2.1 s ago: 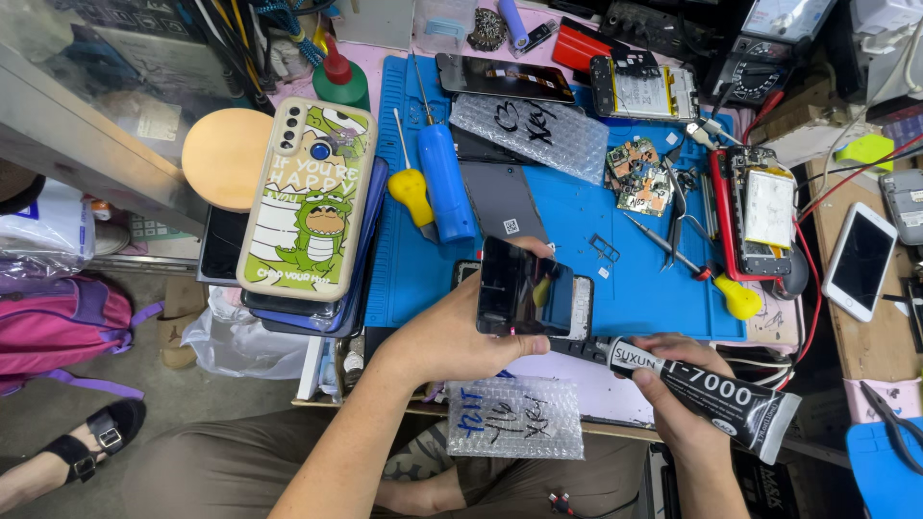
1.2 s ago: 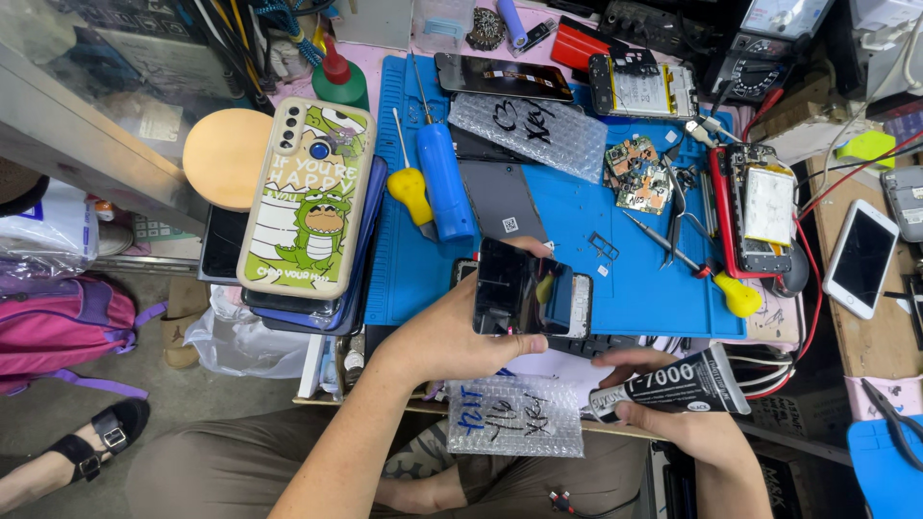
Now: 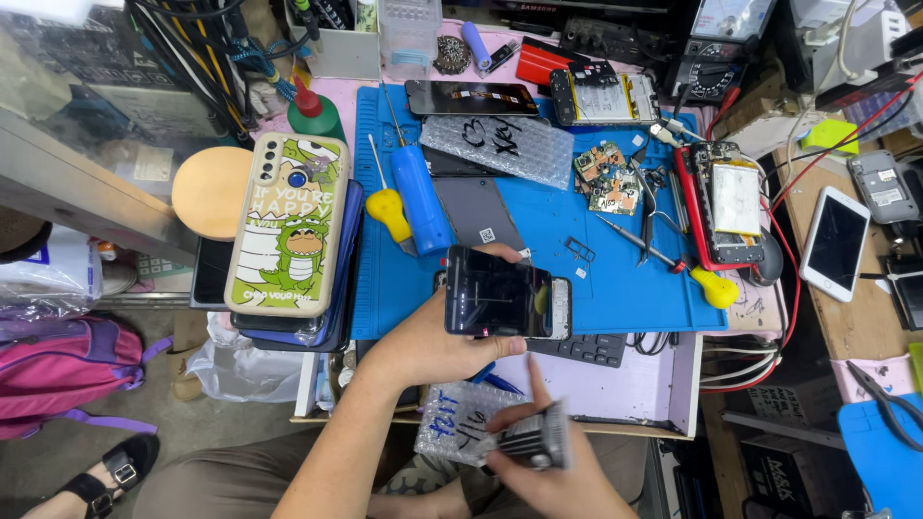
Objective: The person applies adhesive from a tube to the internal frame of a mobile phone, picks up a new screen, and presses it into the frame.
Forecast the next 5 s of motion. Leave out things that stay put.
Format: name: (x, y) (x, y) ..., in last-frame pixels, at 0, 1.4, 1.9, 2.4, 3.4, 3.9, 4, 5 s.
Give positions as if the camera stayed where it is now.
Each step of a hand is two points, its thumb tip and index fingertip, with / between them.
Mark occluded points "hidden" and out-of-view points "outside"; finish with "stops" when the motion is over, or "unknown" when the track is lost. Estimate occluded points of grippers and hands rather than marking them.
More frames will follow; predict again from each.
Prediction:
black and white T-7000 glue tube: (531, 440) (654, 400) (619, 342) (611, 344) (677, 309) (670, 306) (670, 307) (625, 345)
right hand: (492, 460)/(539, 354) (594, 426)/(581, 356) (597, 378)/(590, 279) (585, 376)/(575, 282) (624, 303)/(648, 279) (619, 299)/(641, 280) (619, 300)/(641, 280) (602, 382)/(590, 284)

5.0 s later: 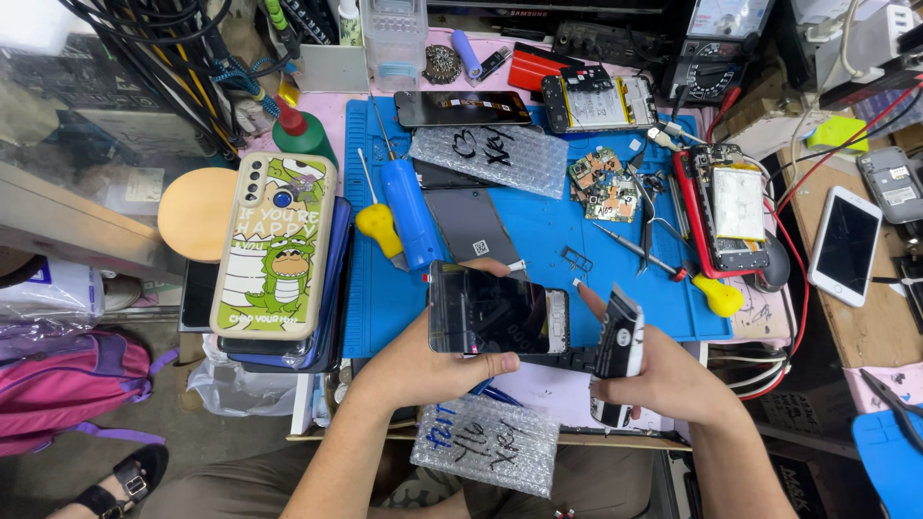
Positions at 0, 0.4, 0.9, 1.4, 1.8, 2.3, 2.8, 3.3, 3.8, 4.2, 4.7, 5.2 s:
black and white T-7000 glue tube: (619, 355) (597, 367) (598, 422) (695, 374) (673, 346) (663, 343) (688, 335) (763, 347) (670, 319) (661, 315) (741, 322) (712, 380)
new phone screen with silver back: (489, 310) (487, 311) (486, 309) (486, 311) (484, 309) (483, 309) (482, 309) (486, 311) (488, 313) (485, 312) (486, 313) (528, 305)
left hand: (513, 368)/(501, 275) (514, 367)/(501, 274) (515, 366)/(499, 272) (514, 367)/(500, 273) (512, 369)/(499, 274) (512, 367)/(499, 270) (511, 367)/(499, 273) (513, 368)/(502, 274) (515, 368)/(500, 272) (515, 368)/(499, 273) (514, 367)/(500, 274) (544, 364)/(533, 265)
right hand: (595, 394)/(583, 292) (583, 402)/(571, 298) (586, 458)/(563, 344) (633, 368)/(657, 347) (611, 344)/(629, 324) (602, 344)/(620, 325) (638, 343)/(644, 321) (755, 345)/(745, 322) (617, 312)/(641, 289) (609, 308)/(629, 287) (727, 313)/(728, 294) (717, 385)/(682, 350)

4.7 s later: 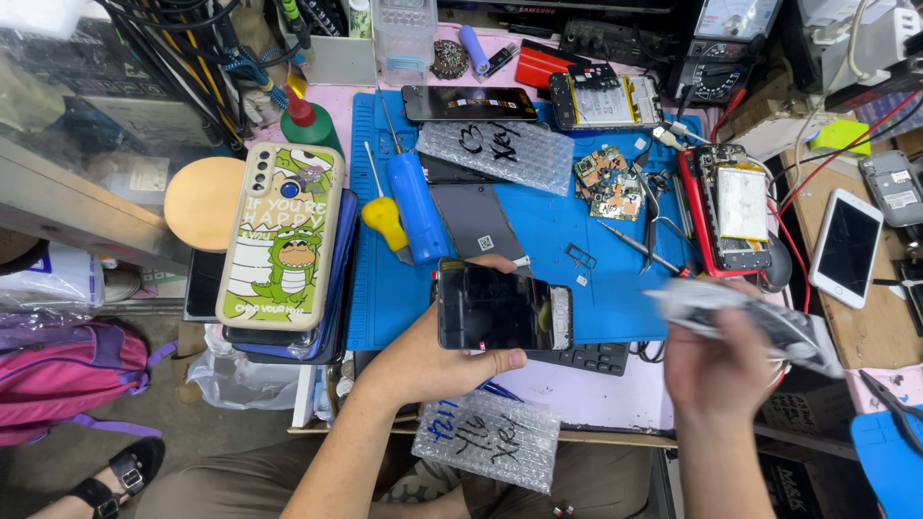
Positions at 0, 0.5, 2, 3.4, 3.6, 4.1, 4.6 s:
black and white T-7000 glue tube: (747, 321) (716, 380) (638, 423) (509, 285) (507, 288) (523, 293) (525, 309)
new phone screen with silver back: (495, 307) (554, 302) (696, 312) (534, 312) stops
left hand: (520, 362)/(508, 270) (550, 359)/(540, 261) (628, 346)/(636, 276) (219, 512)/(191, 500) stops
right hand: (732, 312)/(734, 293) (721, 384)/(687, 349) (634, 426)/(607, 399) (467, 292)/(489, 264) (465, 294)/(489, 266) (481, 295)/(504, 266) (492, 318)/(504, 293)

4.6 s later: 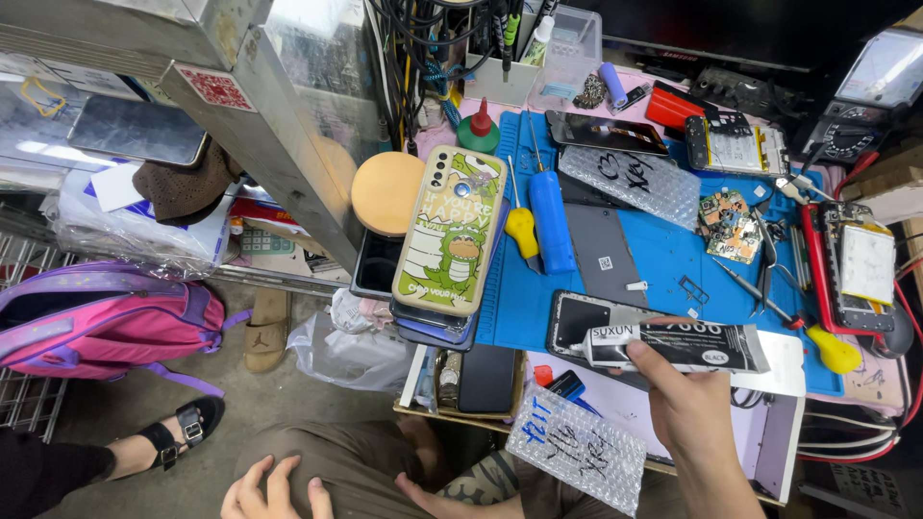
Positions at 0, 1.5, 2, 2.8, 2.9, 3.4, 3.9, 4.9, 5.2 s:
black and white T-7000 glue tube: (674, 346) (754, 361) (730, 353) (788, 376) (775, 371) (728, 353) (721, 352) outside (887, 478)
small white glue nozzle cap: (636, 285) (636, 285) (636, 285) (636, 285) (636, 285) (636, 285) (636, 285) (636, 285) (666, 282)
left hand: (314, 482)/(294, 464) (315, 477)/(294, 461) (312, 477)/(290, 461) (311, 479)/(290, 462) (311, 480)/(290, 464) (310, 477)/(289, 461) (309, 474)/(291, 461) (682, 327)/(691, 296) (687, 284)/(683, 277)
right hand: (637, 349)/(650, 327) (710, 349)/(742, 331) (681, 340)/(711, 329) (733, 364)/(770, 347) (723, 368)/(751, 345) (683, 363)/(706, 339) (678, 360)/(698, 338) outside outside/(858, 445)

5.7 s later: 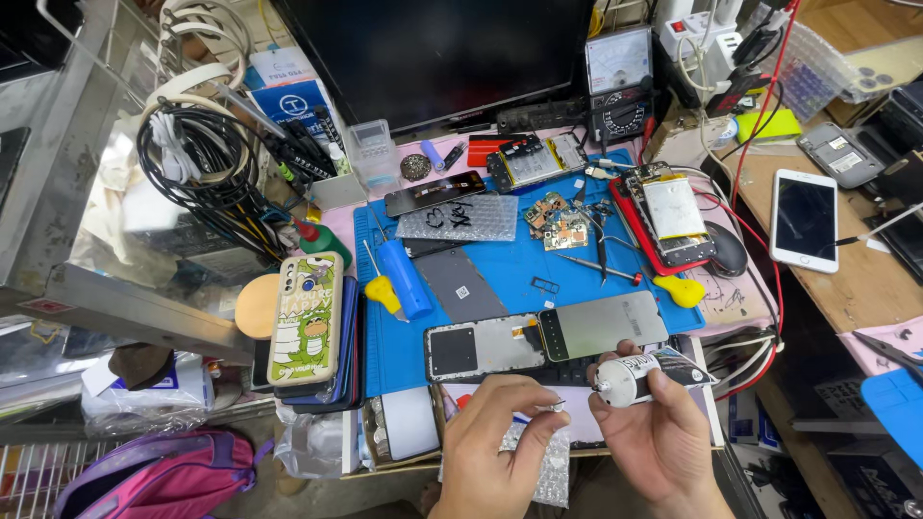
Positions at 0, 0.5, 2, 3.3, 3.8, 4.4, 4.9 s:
black and white T-7000 glue tube: (649, 376) (638, 401) (644, 418) (701, 388) (622, 415) stops
new phone screen with silver back: (603, 326) (603, 326) (603, 326) (603, 326) (620, 321) (625, 313) (628, 310)
left hand: (565, 413)/(548, 392) (568, 430)/(562, 411) (586, 484)/(593, 476) (608, 420)/(616, 372) (614, 347)/(627, 289) (616, 350)/(624, 270) (625, 352)/(625, 265)
right hand: (659, 373)/(625, 348) (656, 386)/(620, 356) (625, 423)/(616, 388) (646, 410)/(631, 414) (636, 419)/(624, 423) (629, 360)/(626, 353) (633, 351)/(634, 354)

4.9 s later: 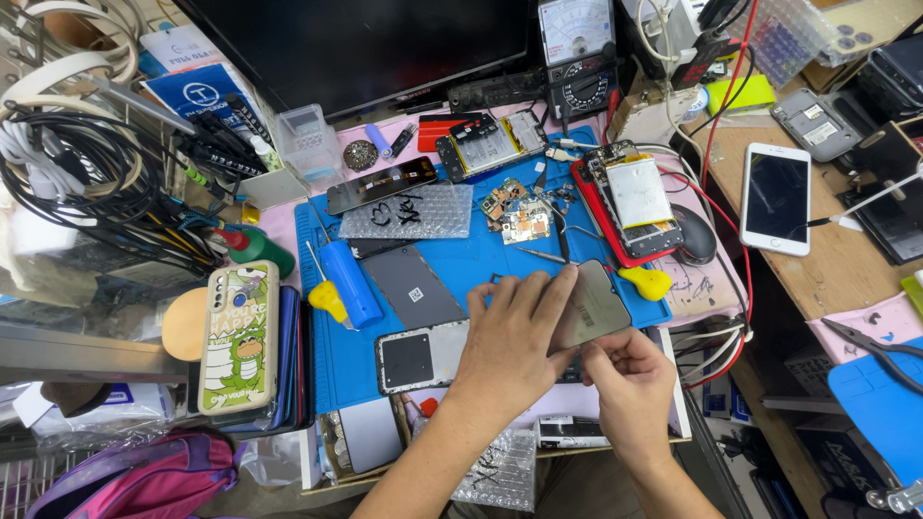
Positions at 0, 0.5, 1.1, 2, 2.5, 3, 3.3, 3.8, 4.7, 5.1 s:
new phone screen with silver back: (580, 308) (581, 310) (526, 308) (473, 349) (432, 341) (435, 346) (434, 347) (437, 341) (435, 354) (439, 354)
left hand: (575, 356)/(570, 266) (575, 357)/(570, 264) (548, 373)/(517, 237) (410, 385)/(433, 324) (385, 389)/(403, 281) (393, 392)/(413, 284) (395, 393)/(411, 285) (407, 381)/(410, 268) (401, 408)/(415, 306) (405, 405)/(413, 305)
right hand: (590, 348)/(590, 352) (598, 352)/(598, 351) (513, 388)/(524, 275) (478, 399)/(473, 276) (536, 372)/(530, 313) (520, 380)/(521, 310) (519, 384)/(523, 315) (523, 384)/(531, 315) (525, 393)/(529, 326) (522, 396)/(524, 328)

